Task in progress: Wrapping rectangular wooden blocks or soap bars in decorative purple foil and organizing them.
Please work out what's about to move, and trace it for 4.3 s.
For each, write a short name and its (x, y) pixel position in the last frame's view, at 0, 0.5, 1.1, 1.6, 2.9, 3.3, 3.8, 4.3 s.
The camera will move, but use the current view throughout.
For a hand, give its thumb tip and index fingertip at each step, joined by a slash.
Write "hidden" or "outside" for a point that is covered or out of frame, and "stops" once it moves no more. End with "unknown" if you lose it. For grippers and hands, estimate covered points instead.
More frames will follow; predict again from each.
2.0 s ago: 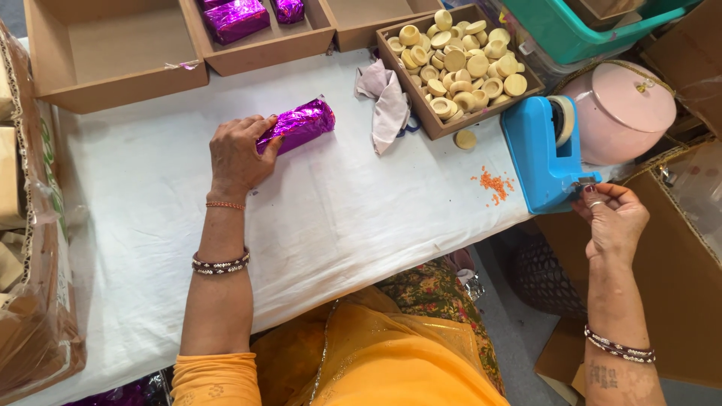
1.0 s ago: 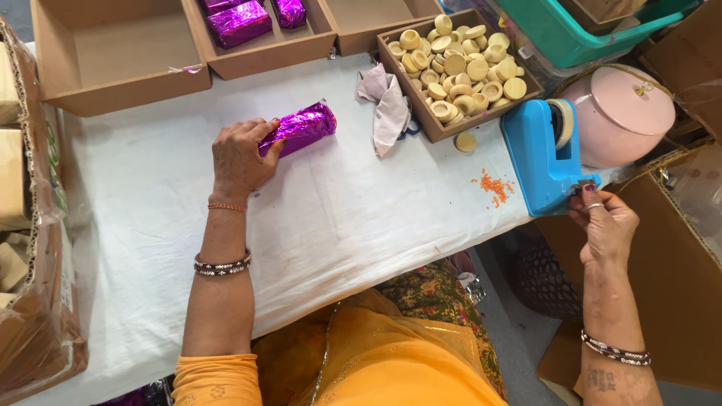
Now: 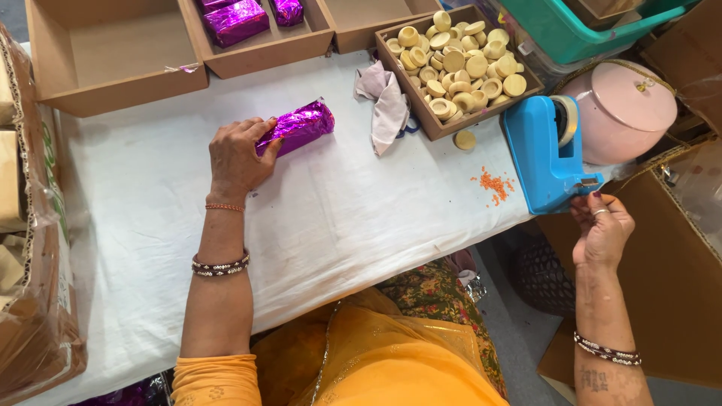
purple foil-wrapped block: (290, 130) (292, 128) (291, 129) (292, 129) (297, 126) (297, 123) (285, 107) (299, 101)
strip of clear tape: (590, 189) (588, 189) (536, 186) (307, 122) hidden hidden hidden hidden
left hand: (280, 142)/(275, 121) (280, 141)/(274, 121) (278, 143)/(275, 125) (286, 145)/(283, 129) (292, 144)/(284, 121) (292, 140)/(278, 103) (283, 128)/(265, 93) (291, 130)/(278, 99)
right hand: (596, 192)/(593, 199) (588, 189)/(587, 197) (538, 186)/(537, 191) (308, 115)/(307, 125) (295, 119)/(308, 136) (334, 97)/(333, 122) (342, 87)/(323, 103) (313, 105)/(299, 105)

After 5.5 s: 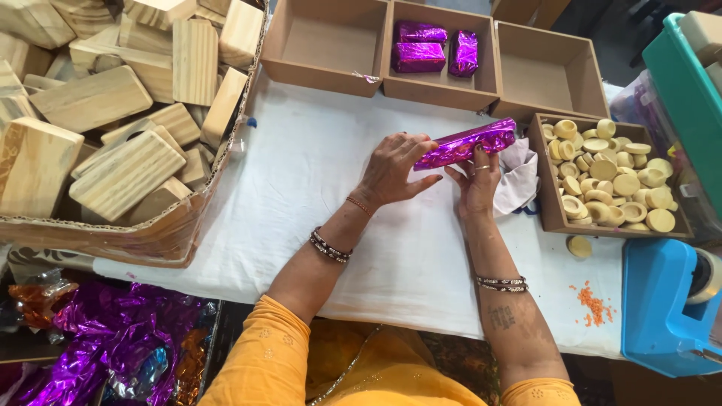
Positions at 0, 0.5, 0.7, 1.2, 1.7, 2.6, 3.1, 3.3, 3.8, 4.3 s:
purple foil-wrapped block: (463, 145) (453, 146) (454, 146) (441, 132) (450, 140) (453, 157) (453, 150) (448, 143) (434, 144) (437, 158)
left hand: (439, 177)/(432, 144) (438, 172)/(439, 143) (438, 175)/(437, 138) (433, 156)/(422, 129) (438, 164)/(431, 136) (437, 160)/(439, 152) (439, 156)/(439, 143) (441, 157)/(431, 132) (433, 147)/(424, 123) (433, 154)/(437, 139)
right hand: (481, 146)/(475, 141) (463, 150)/(470, 143) (463, 150)/(470, 143) (465, 148)/(463, 136) (455, 153)/(454, 144) (465, 161)/(444, 154) (473, 146)/(453, 145) (463, 147)/(460, 136) (445, 155)/(456, 133) (454, 157)/(461, 143)

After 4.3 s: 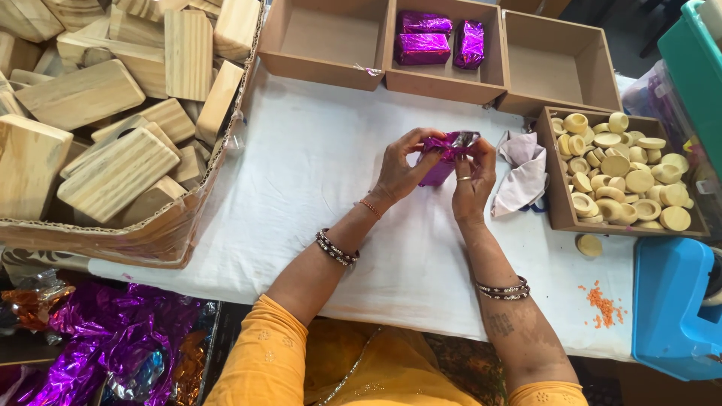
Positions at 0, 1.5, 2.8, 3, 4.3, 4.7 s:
right hand: (461, 155)/(468, 141) (451, 153)/(457, 144) (458, 155)/(459, 140) (460, 154)/(466, 136) (459, 152)/(471, 133) (451, 161)/(451, 138)

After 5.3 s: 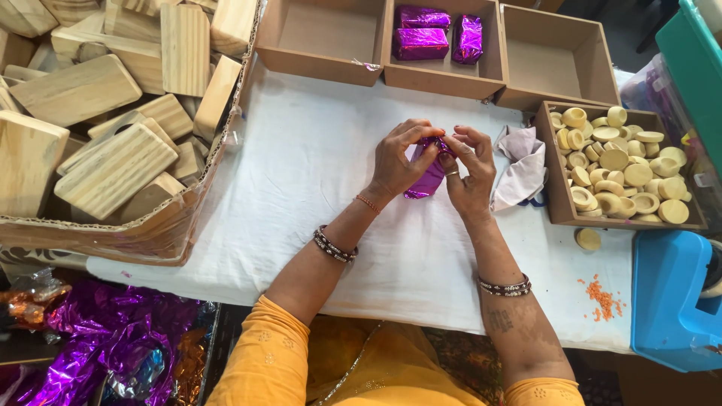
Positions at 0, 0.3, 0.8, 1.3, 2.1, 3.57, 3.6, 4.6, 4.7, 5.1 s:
strip of clear tape: hidden hidden hidden hidden outside outside outside (717, 340) (718, 341) outside
left hand: (434, 145)/(439, 132) (436, 143)/(436, 136) (438, 143)/(438, 134) (440, 148)/(441, 143) (446, 151)/(447, 148) stops
right hand: (442, 154)/(444, 136) (443, 152)/(449, 139) (444, 151)/(447, 142) (496, 152)/(497, 144) outside outside outside (720, 350)/outside (720, 350)/outside outside

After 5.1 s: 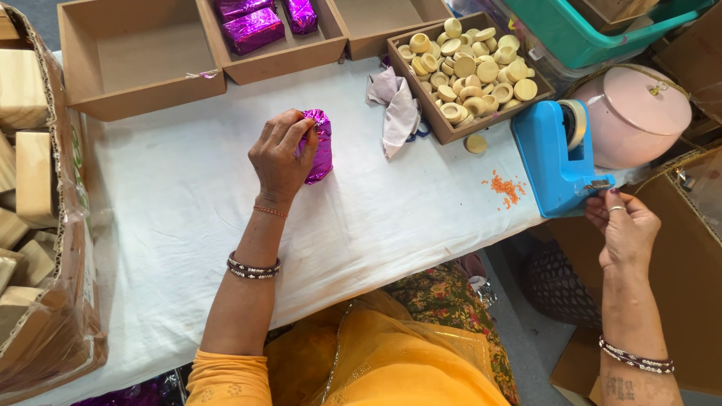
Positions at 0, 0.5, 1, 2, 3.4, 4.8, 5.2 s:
strip of clear tape: (604, 188) (600, 188) (602, 191) (601, 193) (382, 153) (340, 131) (341, 137)
left hand: (312, 124)/(311, 122) (312, 124)/(310, 121) (312, 124)/(311, 122) (312, 123)/(310, 121) (329, 134)/(324, 133) (328, 136)/(326, 127) (324, 143)/(326, 124)
right hand: (611, 190)/(604, 195) (604, 192)/(604, 195) (607, 194)/(607, 197) (609, 197)/(609, 200) (387, 155)/(384, 159) (344, 128)/(344, 140) (346, 141)/(349, 156)

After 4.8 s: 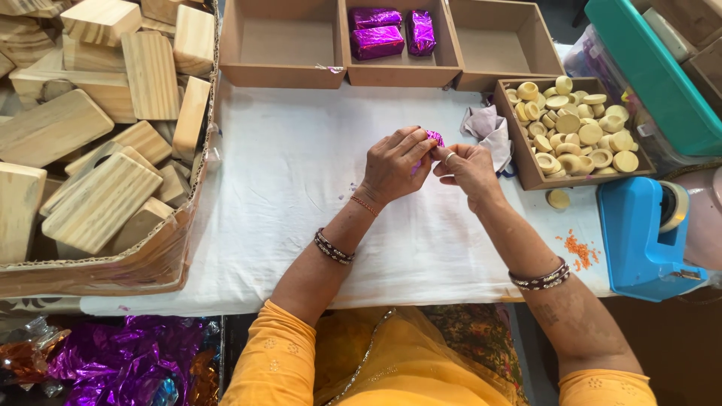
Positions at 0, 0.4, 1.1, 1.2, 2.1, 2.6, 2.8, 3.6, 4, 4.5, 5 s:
purple foil-wrapped block: (424, 151) (425, 151) (424, 148) (424, 148) (405, 152) (414, 146) (412, 145) (392, 122) (405, 120) (421, 130) (416, 142)
left hand: (428, 151)/(431, 141) (422, 155)/(431, 139) (420, 150)/(429, 133) (417, 149)/(428, 131) (410, 140)/(399, 130) (426, 146)/(407, 125) (422, 145)/(406, 124) (384, 119)/(372, 104) (387, 126)/(376, 116) (413, 142)/(404, 117) (416, 134)/(411, 115)
right hand: (440, 147)/(435, 158) (436, 159)/(433, 174) (441, 127)/(433, 133) (436, 136)/(427, 137) (439, 133)/(426, 141) (431, 134)/(434, 116) (425, 137)/(427, 121) (435, 128)/(433, 119) (425, 135)/(414, 131) (437, 132)/(438, 121) (426, 139)/(430, 119)

